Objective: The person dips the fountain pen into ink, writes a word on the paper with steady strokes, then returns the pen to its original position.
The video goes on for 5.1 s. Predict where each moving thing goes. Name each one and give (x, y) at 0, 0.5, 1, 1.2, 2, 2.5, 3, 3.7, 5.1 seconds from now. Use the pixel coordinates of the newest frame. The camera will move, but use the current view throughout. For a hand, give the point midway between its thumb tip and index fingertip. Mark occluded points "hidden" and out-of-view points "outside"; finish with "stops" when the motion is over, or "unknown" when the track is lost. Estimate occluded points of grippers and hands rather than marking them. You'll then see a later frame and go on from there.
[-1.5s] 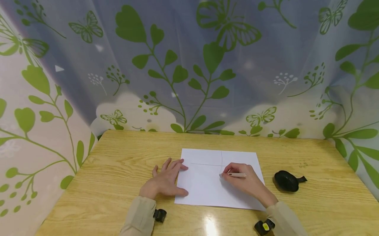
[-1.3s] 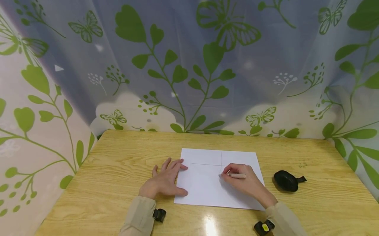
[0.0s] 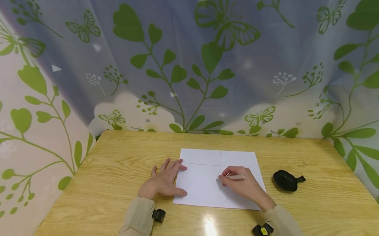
beige fountain pen: (232, 178) (231, 178) (230, 179) (230, 180) (228, 183) (230, 181) (236, 174) (235, 175) (236, 165)
right hand: (219, 176) (218, 176) (217, 178) (216, 178) (214, 181) (216, 178) (222, 172) (222, 172) (224, 163)

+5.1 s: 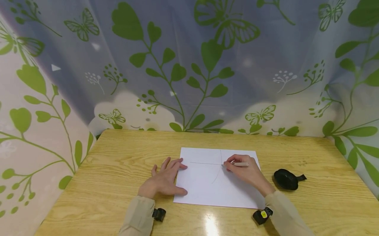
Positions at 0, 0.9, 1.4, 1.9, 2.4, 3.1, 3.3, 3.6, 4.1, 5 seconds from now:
beige fountain pen: (236, 164) (239, 167) (241, 171) (244, 175) (246, 178) (251, 182) (254, 181) (273, 177) (300, 181) (316, 181)
right hand: (224, 162) (226, 167) (228, 170) (230, 174) (232, 177) (235, 181) (237, 177) (253, 169) (277, 172) (303, 172)

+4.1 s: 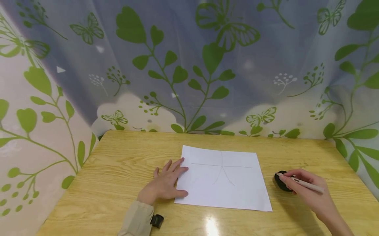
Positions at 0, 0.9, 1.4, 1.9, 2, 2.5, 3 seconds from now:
beige fountain pen: (300, 183) (317, 183) (315, 192) (311, 193) (310, 195) (309, 195) hidden
right hand: (277, 173) (304, 174) (304, 179) (300, 182) stops

